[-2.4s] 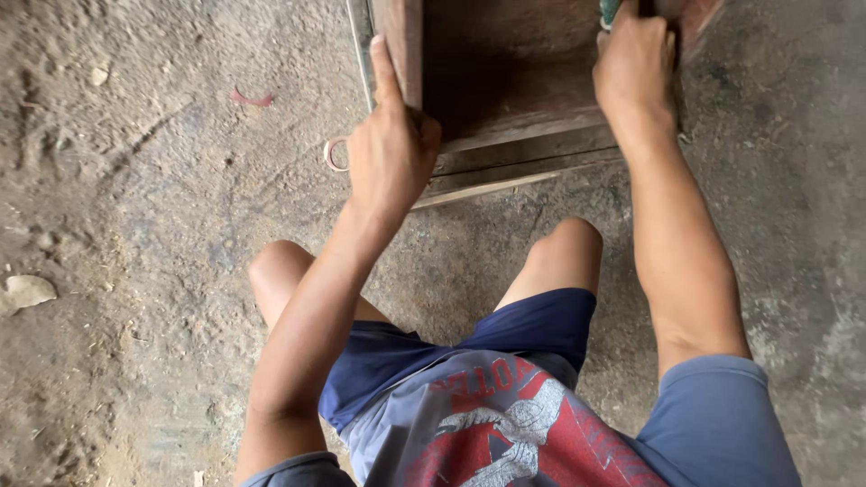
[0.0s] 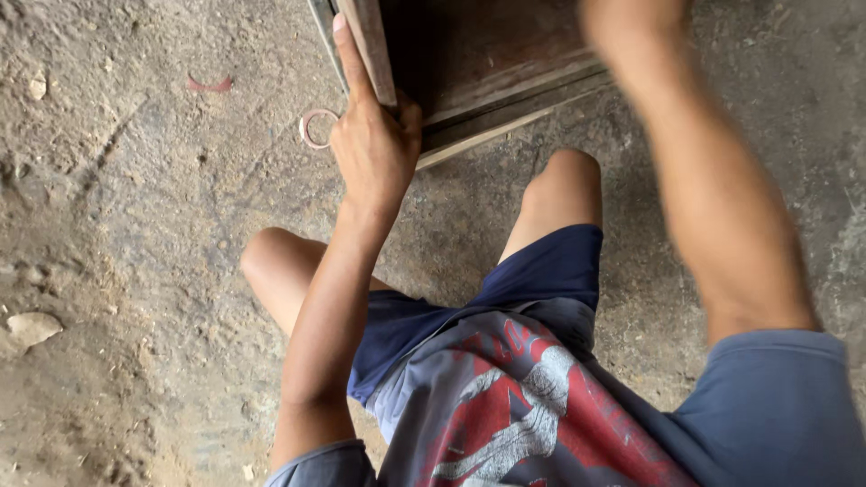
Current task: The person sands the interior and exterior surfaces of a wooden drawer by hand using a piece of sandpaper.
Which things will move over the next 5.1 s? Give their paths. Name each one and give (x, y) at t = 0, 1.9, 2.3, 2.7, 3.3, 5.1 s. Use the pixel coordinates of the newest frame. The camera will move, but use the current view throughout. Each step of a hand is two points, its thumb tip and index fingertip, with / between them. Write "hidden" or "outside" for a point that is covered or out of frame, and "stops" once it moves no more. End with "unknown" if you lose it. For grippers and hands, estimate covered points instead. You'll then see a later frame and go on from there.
wooden drawer: (480, 41) (537, 36) (547, 23) (550, 8) outside outside
metal scraper with green handle: hidden hidden (499, 64) (479, 71) outside (721, 20)
left hand: (398, 107)/(323, 37) (425, 120)/(375, 33) (430, 119)/(377, 35) (428, 116)/(373, 42) (424, 98)/(360, 15) outside

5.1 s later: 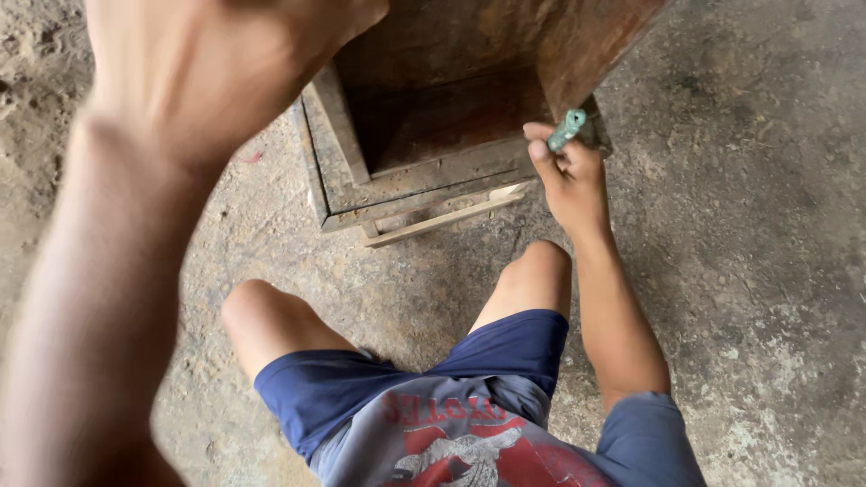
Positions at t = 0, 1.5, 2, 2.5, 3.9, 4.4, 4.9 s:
wooden drawer: (460, 61) (420, 106) (468, 116) (468, 125) (457, 132) (424, 132) (419, 117)
left hand: (291, 35)/outside (371, 165)/(298, 108) (367, 161)/(299, 108) (365, 163)/(301, 110) (369, 166)/(304, 112) (367, 161)/(301, 113) (358, 162)/(297, 108)
right hand: (534, 142)/(529, 137) (476, 90)/(488, 86) (431, 110)/(440, 106) (439, 118)/(446, 116) (393, 122)/(408, 127) unknown

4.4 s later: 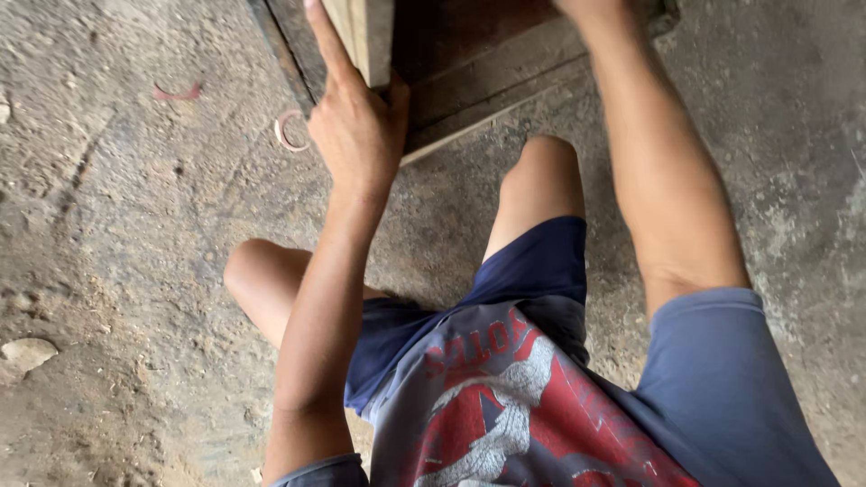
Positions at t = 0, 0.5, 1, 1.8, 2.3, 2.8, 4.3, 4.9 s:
wooden drawer: (474, 24) (465, 0) outside outside outside (491, 3) outside (459, 1)
metal scraper with green handle: hidden hidden (523, 40) (460, 109) (413, 96) hidden outside outside
left hand: (388, 79)/(295, 14) (379, 81)/(290, 7) (366, 67)/(311, 5) (354, 70)/outside (355, 61)/(309, 2) (378, 67)/outside (372, 88)/(300, 7) (369, 82)/outside

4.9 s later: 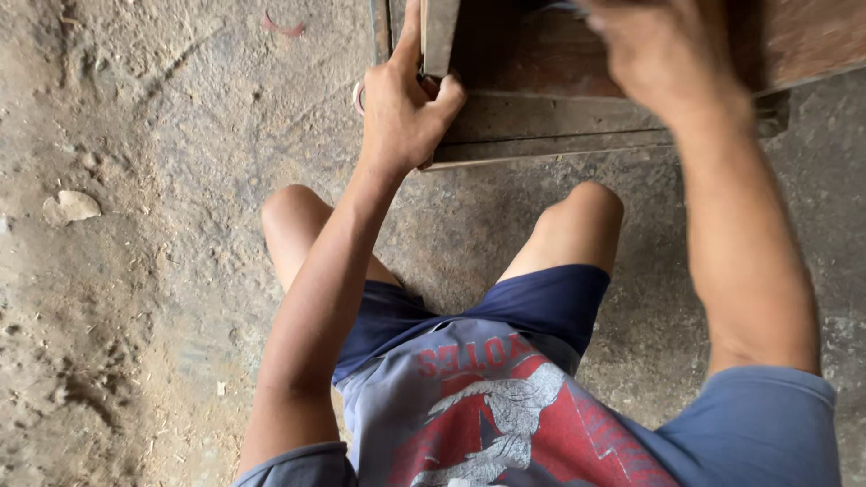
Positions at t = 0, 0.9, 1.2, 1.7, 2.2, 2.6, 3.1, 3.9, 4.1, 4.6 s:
wooden drawer: (555, 38) (606, 32) (601, 35) (587, 51) (596, 65) (603, 34) (577, 18) (648, 40) (568, 42) (653, 55)
metal scraper with green handle: (575, 5) (515, 134) hidden hidden hidden (636, 98) (577, 81) (516, 67) (580, 75) (532, 67)
left hand: (443, 84)/outside (440, 85)/outside (442, 91)/outside (441, 83)/outside (441, 93)/outside (447, 83)/outside (449, 69)/outside (449, 64)/(431, 25) (450, 70)/(425, 18) (447, 68)/(423, 13)
right hand: (594, 24)/(566, 6) (504, 140)/(516, 87) (475, 107)/(486, 64) (462, 70)/(476, 75) (464, 79)/(473, 89) (644, 101)/(645, 81) (580, 79)/(592, 67) (527, 75)/(540, 59) (559, 84)/(568, 70) (532, 73)/(549, 53)

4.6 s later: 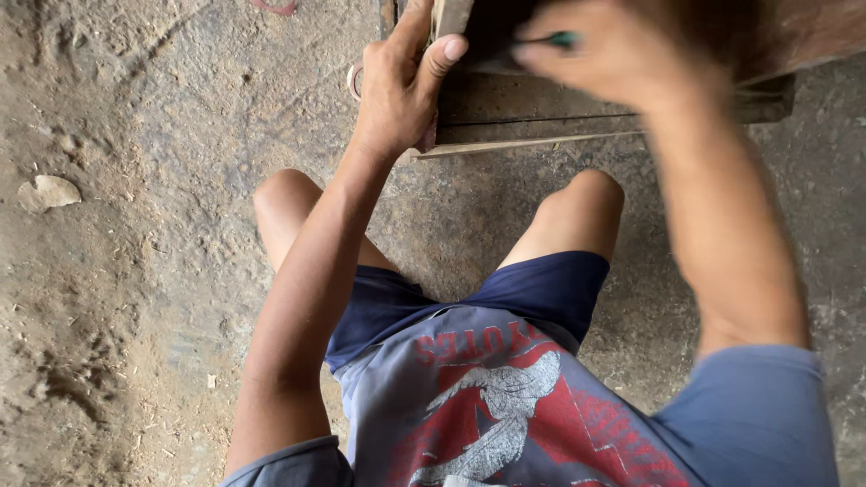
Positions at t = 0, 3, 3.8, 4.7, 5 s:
wooden drawer: (677, 27) (570, 7) (672, 29) (618, 23) (622, 40)
metal scraper with green handle: (544, 42) hidden hidden (478, 105) hidden
left hand: (461, 38)/outside (459, 48)/outside (458, 56)/outside (482, 37)/outside (476, 50)/outside
right hand: (545, 48)/(562, 28) outside (531, 2)/outside (474, 161)/(496, 110) (471, 132)/(484, 104)

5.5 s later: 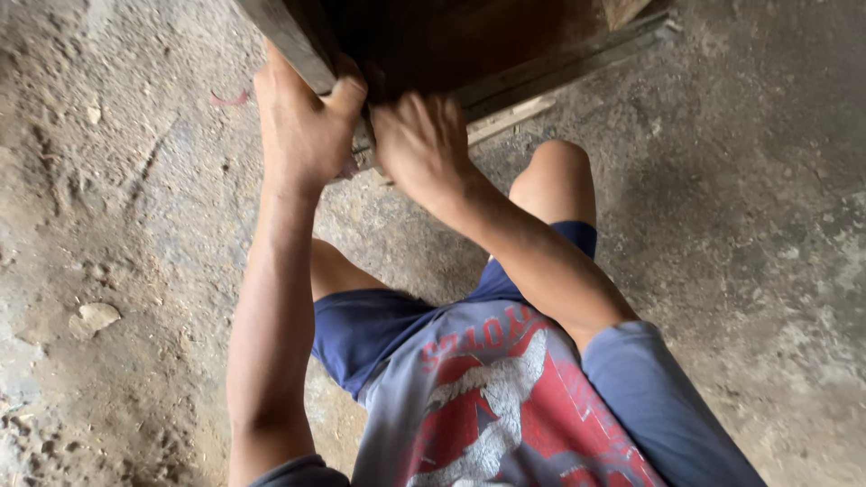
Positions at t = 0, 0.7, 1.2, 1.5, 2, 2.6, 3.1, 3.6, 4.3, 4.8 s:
wooden drawer: (453, 30) (452, 23) (453, 37) (465, 45) outside outside outside outside (410, 7) (397, 13)
metal scraper with green handle: hidden hidden hidden hidden (549, 117) (589, 51) (583, 55) (590, 56) (583, 82) (572, 25)
left hand: (349, 74)/(320, 39) (345, 79)/(314, 34) (344, 77)/(287, 12) (352, 81)/(289, 14) (312, 54)/(294, 64) (524, 80)/(489, 9) (522, 77)/outside (526, 76)/outside (522, 77)/(484, 0) (522, 71)/outside
right hand: (391, 134)/(393, 130) (391, 154)/(386, 112) (389, 141)/(382, 107) (396, 148)/(392, 126) (552, 157)/(557, 112) (587, 115)/(595, 73) (582, 99)/(593, 55) (589, 93)/(596, 49) (579, 101)/(597, 55) (574, 61)/(588, 16)

